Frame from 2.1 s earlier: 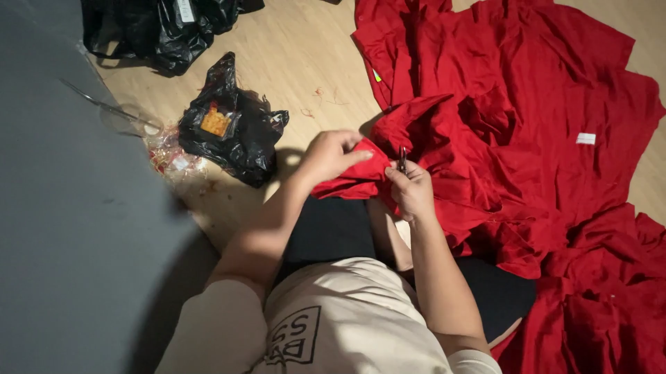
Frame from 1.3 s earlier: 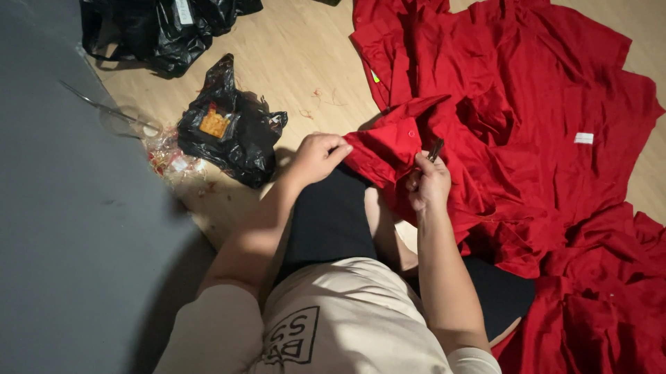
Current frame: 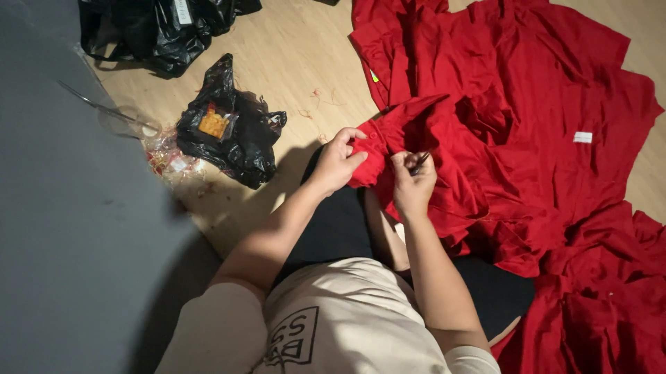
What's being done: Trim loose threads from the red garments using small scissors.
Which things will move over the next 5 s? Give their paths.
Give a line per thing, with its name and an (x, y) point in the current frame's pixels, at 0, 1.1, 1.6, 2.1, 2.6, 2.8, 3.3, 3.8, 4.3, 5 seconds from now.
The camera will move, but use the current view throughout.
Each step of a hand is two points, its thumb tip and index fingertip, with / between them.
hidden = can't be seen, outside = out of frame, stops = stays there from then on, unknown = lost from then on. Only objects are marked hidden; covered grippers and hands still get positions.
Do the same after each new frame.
small black thread scissors: (419, 163) (389, 163) (404, 167) (396, 163) (385, 168) (384, 168) (386, 165) (384, 166) (385, 168) (383, 172)
left hand: (364, 155)/(364, 138) (377, 167)/(372, 165) (382, 167)/(383, 163) (374, 163)/(374, 160) stops
right hand: (397, 154)/(408, 163) (386, 162)/(387, 157) (396, 162)/(395, 165) (396, 172)/(395, 158) (387, 178)/(389, 170) (386, 177)/(389, 170) (392, 175)/(391, 170) (386, 177)/(390, 168) (388, 177)/(391, 170) (384, 176)/(381, 172)

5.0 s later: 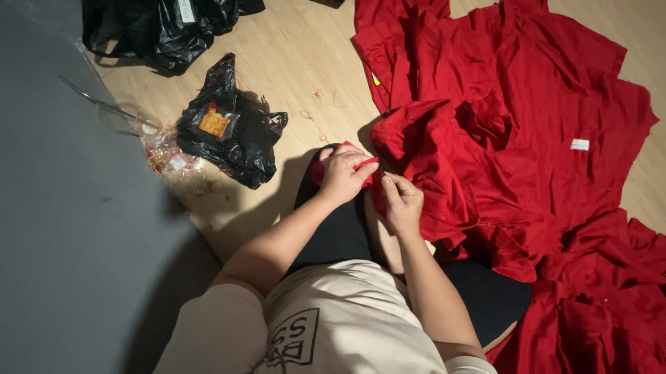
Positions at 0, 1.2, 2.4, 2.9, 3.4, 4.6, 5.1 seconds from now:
small black thread scissors: (384, 173) (381, 176) (374, 173) (382, 161) (397, 156) (397, 191) (412, 179)
left hand: (378, 164)/(375, 163) (373, 174)/(373, 172) (365, 152)/(360, 146) (366, 154)/(366, 148) (367, 155)/(367, 145) (317, 138)/(316, 141) (295, 151)/(296, 136)
right hand: (386, 177)/(383, 174) (371, 181)/(374, 173) (368, 178)/(370, 167) (382, 170)/(385, 162) (398, 167)/(392, 157) (385, 204)/(392, 196) (402, 182)/(403, 185)

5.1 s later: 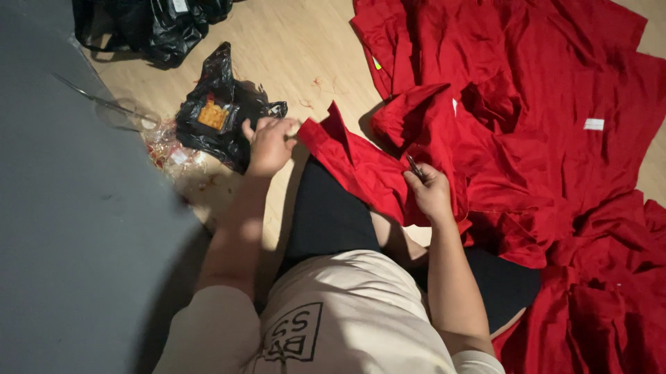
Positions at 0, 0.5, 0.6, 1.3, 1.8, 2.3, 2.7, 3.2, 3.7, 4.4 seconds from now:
small black thread scissors: (415, 168) (416, 174) (415, 174) (409, 173) (408, 175) (408, 171) (413, 169) (413, 169) (418, 189) (475, 154)
red garment with white embroidered patch: (429, 161) (428, 160) (427, 160) (425, 158) (425, 158) (424, 157) (425, 156) (423, 155) (411, 151) (414, 148)
left hand: (295, 144)/(295, 128) (370, 198)/(365, 150) (366, 203)/(364, 149) (364, 177)/(362, 174) (316, 135)/(324, 148) (378, 177)/(377, 167) (323, 128)/(332, 129) (303, 121)/(284, 114) (252, 101)/(243, 97) (257, 60)/(242, 43)
right hand: (406, 172)/(406, 175) (405, 175)/(408, 179) (405, 174)/(408, 178) (398, 174)/(403, 177) (399, 175)/(404, 176) (398, 175)/(400, 180) (402, 174)/(403, 179) (400, 171)/(402, 174) (398, 198)/(411, 181) (460, 164)/(462, 158)

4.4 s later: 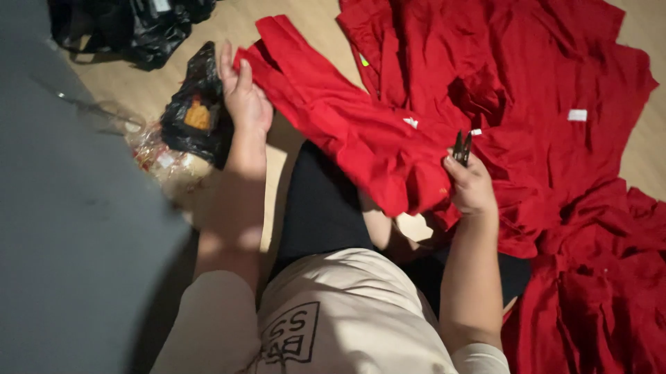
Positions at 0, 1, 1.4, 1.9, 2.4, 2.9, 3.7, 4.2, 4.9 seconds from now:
small black thread scissors: (461, 150) (562, 169) (575, 186) (569, 211) (518, 198) (522, 200) (471, 193) (472, 200) (471, 200)
red garment with white embroidered patch: (401, 145) (475, 141) (486, 141) (496, 160) (471, 163) (478, 168) stops
left hand: (241, 60)/(225, 44) (444, 113)/(444, 119) (456, 163)/(446, 134) (456, 120)/(459, 124) (426, 171)/(429, 171) (451, 172)/(456, 170) (455, 191)/(450, 184) (464, 181)/(457, 185) (454, 191)/(445, 190)
right hand: (447, 160)/(448, 154) (540, 156)/(545, 157) (564, 176)/(559, 178) (555, 197)/(548, 204) (509, 197)/(518, 196) (518, 202)/(529, 196) (463, 191)/(472, 184) (466, 192)/(467, 190) (463, 195)/(466, 195)

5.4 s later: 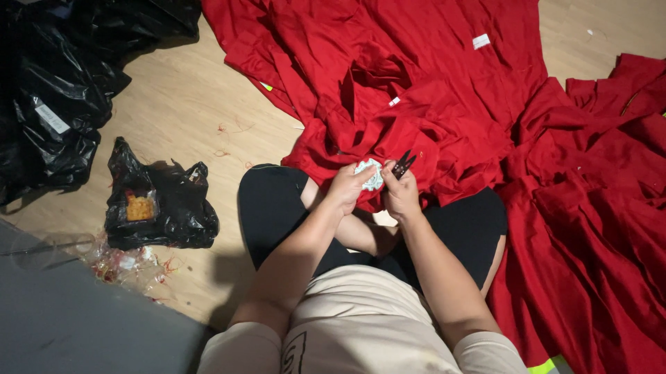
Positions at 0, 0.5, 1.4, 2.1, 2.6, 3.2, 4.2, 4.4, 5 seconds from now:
small black thread scissors: (402, 165) (402, 167) (386, 176) (387, 178) (385, 177) (382, 177) (388, 179) (389, 177) (401, 179)
left hand: (381, 164)/(379, 166) (369, 159)/(368, 160) (369, 158)/(366, 155) (368, 160)/(365, 155) (370, 160)/(367, 156) (367, 158)/(365, 155) (374, 175)/(367, 160) (378, 171)/(369, 161) (392, 171)/(383, 167)
right hand: (379, 169)/(383, 170) (381, 173)/(386, 173) (387, 183)/(389, 170) (388, 184)/(389, 171) (386, 185)/(388, 172) (384, 185)/(386, 172) (387, 182)/(389, 175) (387, 183)/(391, 173) (399, 184)/(406, 177)

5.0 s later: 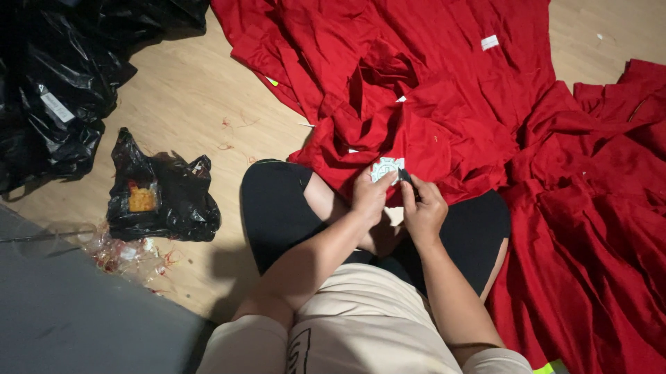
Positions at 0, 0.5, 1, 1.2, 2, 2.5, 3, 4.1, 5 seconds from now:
left hand: (397, 170)/(388, 165) (395, 165)/(392, 165) (397, 164)/(392, 160) (400, 165)/(395, 161) (398, 164)/(395, 161) (397, 165)/(392, 160) (400, 170)/(396, 165) (391, 174)/(402, 160) (389, 177)/(401, 165)

